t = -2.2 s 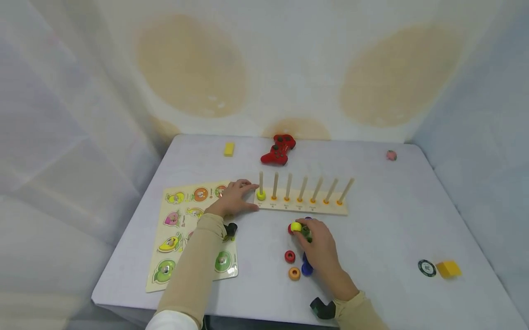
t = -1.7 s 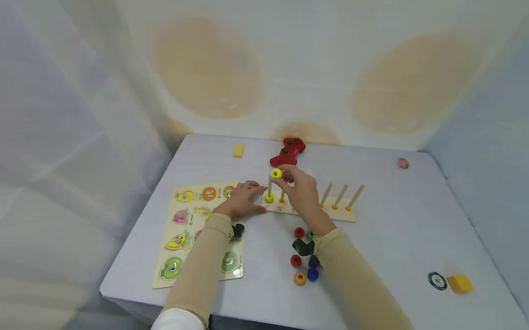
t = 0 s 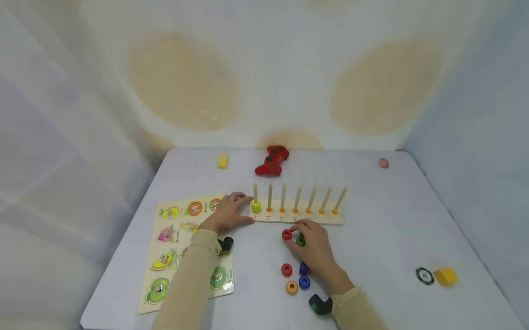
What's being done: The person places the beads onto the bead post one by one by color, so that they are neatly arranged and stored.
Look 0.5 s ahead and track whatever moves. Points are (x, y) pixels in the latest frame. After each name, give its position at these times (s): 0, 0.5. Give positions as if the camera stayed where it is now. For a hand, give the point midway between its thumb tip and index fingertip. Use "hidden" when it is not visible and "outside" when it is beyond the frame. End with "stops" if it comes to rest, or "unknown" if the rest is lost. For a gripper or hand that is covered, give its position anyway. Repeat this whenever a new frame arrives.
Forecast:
red bead: (287, 235) (274, 186)
right hand: (289, 236) (278, 189)

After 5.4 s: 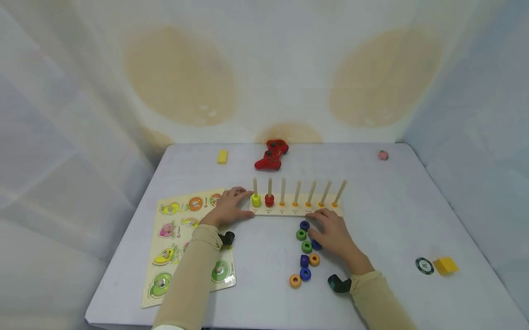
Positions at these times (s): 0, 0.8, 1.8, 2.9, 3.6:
purple bead: (304, 225) (292, 188) (283, 201) stops
purple bead: (304, 261) (304, 261) (304, 261) (310, 253) (300, 185)
right hand: (308, 224) (295, 192) (312, 196) (313, 256) (303, 189)

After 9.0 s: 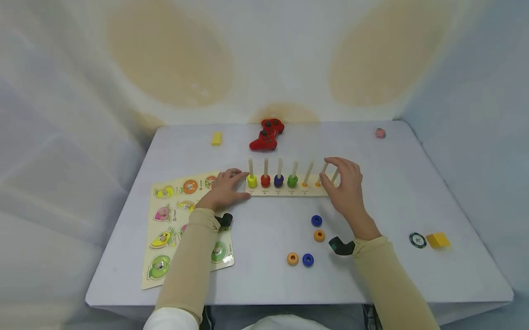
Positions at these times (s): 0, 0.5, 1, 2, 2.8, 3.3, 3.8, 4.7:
orange bead: (319, 236) (319, 236) (320, 236) (317, 159) (308, 183) stops
orange bead: (293, 258) (293, 258) (293, 258) (293, 258) (293, 258) (293, 258) (291, 252) (314, 161)
right hand: (323, 169) (323, 216) (320, 233) (315, 161) (314, 160) (301, 224) (293, 254) (316, 164)

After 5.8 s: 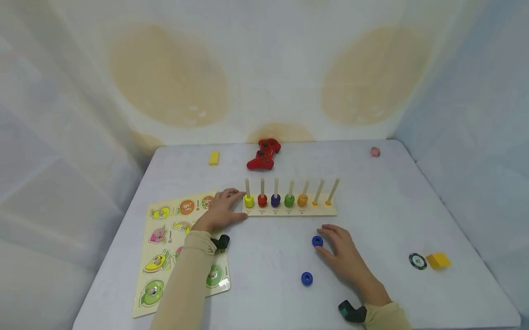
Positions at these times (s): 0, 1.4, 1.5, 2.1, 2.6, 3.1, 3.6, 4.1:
blue bead: (317, 241) (324, 181) (323, 181) (315, 202) stops
blue bead: (307, 279) (307, 279) (307, 279) (307, 279) (307, 279) (310, 271) (329, 182) (324, 178)
right hand: (318, 241) (327, 180) (329, 180) (331, 186) (313, 261) (309, 270) (331, 185) (325, 178)

